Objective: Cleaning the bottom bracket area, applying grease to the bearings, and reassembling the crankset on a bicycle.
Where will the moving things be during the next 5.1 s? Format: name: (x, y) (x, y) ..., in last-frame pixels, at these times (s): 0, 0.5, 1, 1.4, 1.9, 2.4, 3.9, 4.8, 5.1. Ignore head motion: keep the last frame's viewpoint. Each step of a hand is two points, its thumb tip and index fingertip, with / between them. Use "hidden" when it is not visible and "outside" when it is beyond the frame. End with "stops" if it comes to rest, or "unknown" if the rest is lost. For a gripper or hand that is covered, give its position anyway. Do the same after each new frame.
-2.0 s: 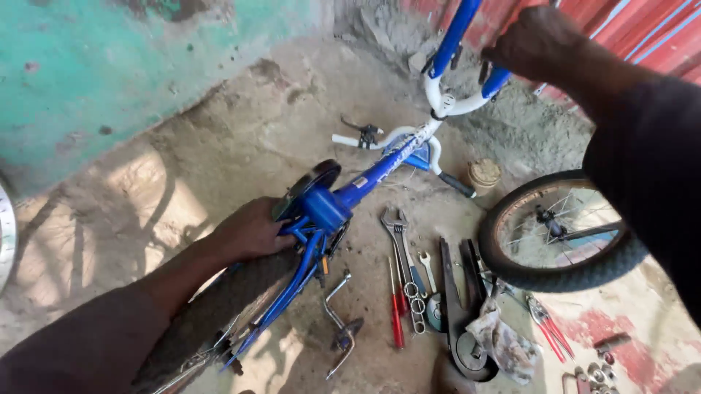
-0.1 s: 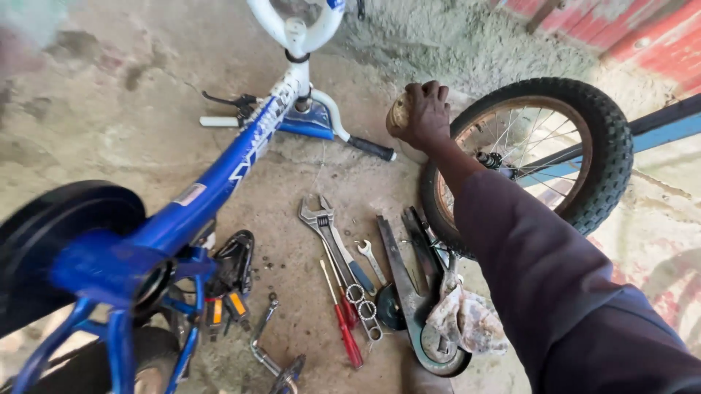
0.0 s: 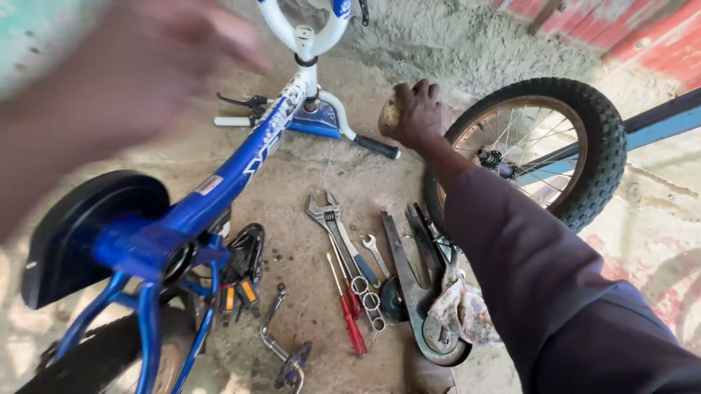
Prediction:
tan grease jar: (390, 116) hidden hidden hidden hidden hidden hidden outside outside
round tan jar lid: (391, 111) outside hidden hidden hidden hidden (369, 388) outside outside
left hand: (225, 59)/(262, 70) outside outside outside outside outside outside outside outside
right hand: (381, 131)/(399, 91) (278, 350)/(285, 239) outside outside unknown

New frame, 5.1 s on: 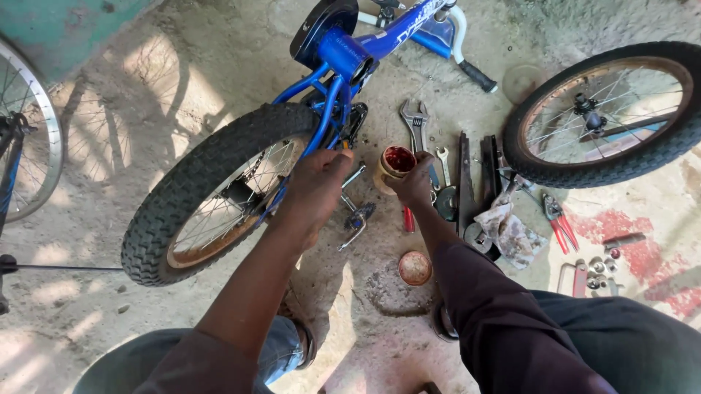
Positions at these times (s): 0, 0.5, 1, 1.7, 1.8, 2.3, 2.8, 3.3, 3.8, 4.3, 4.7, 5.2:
tan grease jar: (395, 169) (364, 165) stops
round tan jar lid: (414, 267) (414, 267) (414, 267) (414, 267) (414, 267) (414, 267) (414, 267) (414, 267) (414, 267) (406, 264) (384, 205) (369, 195)
black round bearing cone: hidden hidden (338, 168) (325, 159) (317, 159) (305, 154) (337, 135) (349, 140) (338, 151) (340, 146) (334, 137) (327, 124)
metal locknut and washer: hidden hidden hidden (381, 127) (378, 122) (362, 114) hidden hidden hidden hidden hidden hidden
left hand: (345, 150)/(353, 161) (345, 143)/(351, 156) (332, 145)/(360, 140) (310, 108)/(355, 119) (295, 104)/(349, 113) (273, 101)/(329, 101) (333, 128)/(347, 106) (345, 139)/(364, 114) (331, 135)/(341, 132) (336, 130)/(344, 131) (345, 126)/(356, 122) (346, 126)/(357, 123)
right hand: (386, 177)/(418, 157) (383, 185)/(415, 168) (369, 212)/(373, 211) (358, 233)/(356, 241) (379, 204)/(377, 214) (295, 178)/(307, 146) (345, 145)/(354, 124) (364, 142)/(372, 126) (412, 230)/(414, 234) (416, 254)/(422, 244) (405, 206)/(407, 212) (357, 205)/(354, 191)

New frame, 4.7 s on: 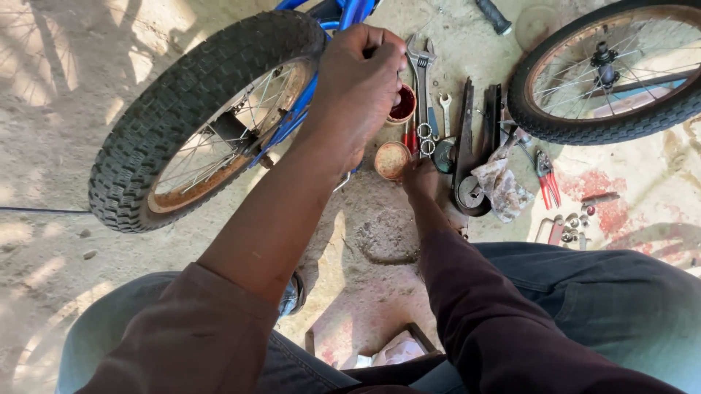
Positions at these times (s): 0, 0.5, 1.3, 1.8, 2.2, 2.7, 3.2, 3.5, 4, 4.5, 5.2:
tan grease jar: (401, 105) (401, 105) (401, 105) (401, 105) (400, 97) (399, 89) (398, 82) (445, 59) hidden (513, 110) (447, 64)
round tan jar lid: (392, 161) (382, 148) (381, 154) stops
black round bearing cone: (378, 70) (372, 52) (386, 56) (372, 47) (370, 48) (367, 47) hidden hidden hidden hidden hidden
left hand: (397, 56)/(407, 52) (398, 55)/(409, 53) (378, 48)/(402, 40) (390, 48)/(393, 37) (391, 40)/(395, 40) (388, 38)/(394, 39) (373, 41)/(378, 65) (384, 47)/(363, 99) (379, 14)/(382, 62) (389, 13)/(397, 69) (390, 17)/(386, 27)
right hand: (411, 163)/(413, 169) (365, 160)/(362, 143) (369, 138)/(368, 135) (424, 110)/(407, 87) (424, 102)/(418, 95) (405, 115)/(407, 99) (393, 104)/(418, 71) (425, 77)/(480, 26) (470, 148)/outside (487, 129)/(517, 2) (464, 124)/(499, 86)

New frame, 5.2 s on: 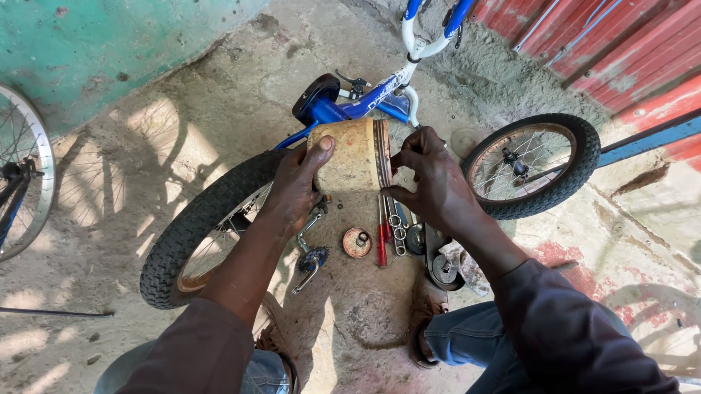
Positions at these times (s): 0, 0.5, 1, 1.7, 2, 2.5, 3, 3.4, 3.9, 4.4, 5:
tan grease jar: (349, 156) (358, 157) (391, 171) (358, 197) stops
long red-handled screwdriver: (381, 240) (381, 240) (381, 240) (381, 240) (381, 240) (387, 228) (409, 195) (369, 304) hidden hidden hidden
black round bearing cone: hidden hidden hidden hidden hidden hidden hidden hidden hidden (358, 160) (331, 154)
left hand: (330, 142)/(334, 147) (335, 145)/(338, 150) (338, 146)/(345, 168) (357, 144)/(359, 155) (365, 149)/(368, 159) (378, 177)/(372, 183) (365, 178)/(359, 182) (360, 176)/(355, 179) (357, 174)/(355, 179) (359, 173)/(356, 148) (336, 157)/(332, 143)
right hand: (383, 190)/(396, 168) (390, 186)/(412, 139) (389, 176)/(430, 148) (375, 213)/(402, 200) (380, 256)/(400, 241) (390, 242)/(408, 229) (426, 175)/(440, 169) (366, 263)/(375, 259) (365, 232)/(379, 222) (394, 143)/(404, 123) (397, 145)/(404, 131)

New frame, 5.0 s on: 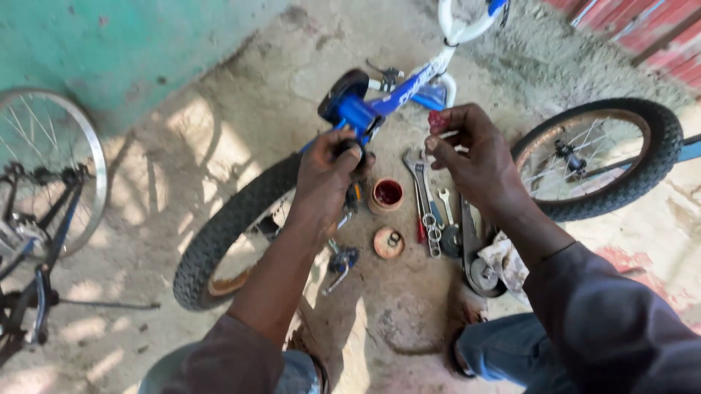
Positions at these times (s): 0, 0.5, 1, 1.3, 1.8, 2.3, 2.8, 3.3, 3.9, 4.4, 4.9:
chrome crank with black sprocket: (342, 260) (342, 260) (342, 260) (342, 260) (342, 260) (344, 243) (337, 268) (366, 171) (268, 150) (262, 139) (222, 136)
black round bearing cone: (350, 152) (317, 121) (332, 140) (340, 149) (361, 239) (369, 277) stops
left hand: (357, 153)/(353, 138) (331, 111)/(336, 122) (331, 115)/(337, 134) (349, 146)/(351, 140) (365, 246)/(364, 240) (369, 257)/(360, 253) (335, 247)/(326, 242) (346, 161)/(339, 160) (285, 153)/(287, 147) (292, 153)/(299, 129) (288, 140)/(291, 136)
right hand: (427, 139)/(435, 123) (389, 141)/(393, 129) (379, 141)/(389, 129) (383, 117)/(396, 100) (403, 133)/(418, 127) (424, 113)/(446, 100) (451, 83)/(471, 72) (569, 3)/outside (381, 128)/(406, 71) (296, 170)/(306, 120) (302, 226)/(310, 136)

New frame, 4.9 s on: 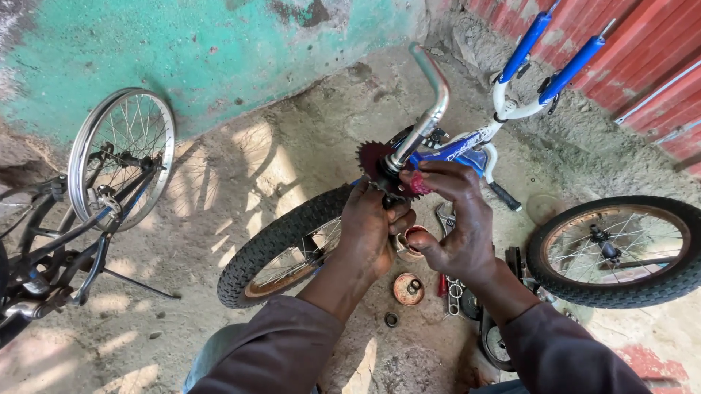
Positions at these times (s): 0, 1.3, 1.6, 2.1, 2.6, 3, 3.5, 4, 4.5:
chrome crank with black sprocket: (389, 170) (383, 173) (390, 173) (398, 172) (400, 176) (410, 177) (405, 177) (410, 179) (424, 179)
left hand: (389, 179)/(393, 177) (381, 189)/(383, 175) (380, 179)/(390, 172) (382, 178)/(396, 170) (388, 191)/(396, 173) (391, 199)/(398, 175) (393, 201)/(402, 169) (394, 193)/(410, 174) (399, 194)/(419, 178)
right hand: (404, 244)/(420, 181) (455, 230)/(419, 183) (456, 217)/(420, 180) (452, 209)/(416, 177) (442, 220)/(427, 174) (425, 229)/(422, 173) (474, 210)/(438, 165) (490, 192)/(424, 151) (529, 182)/(429, 157)

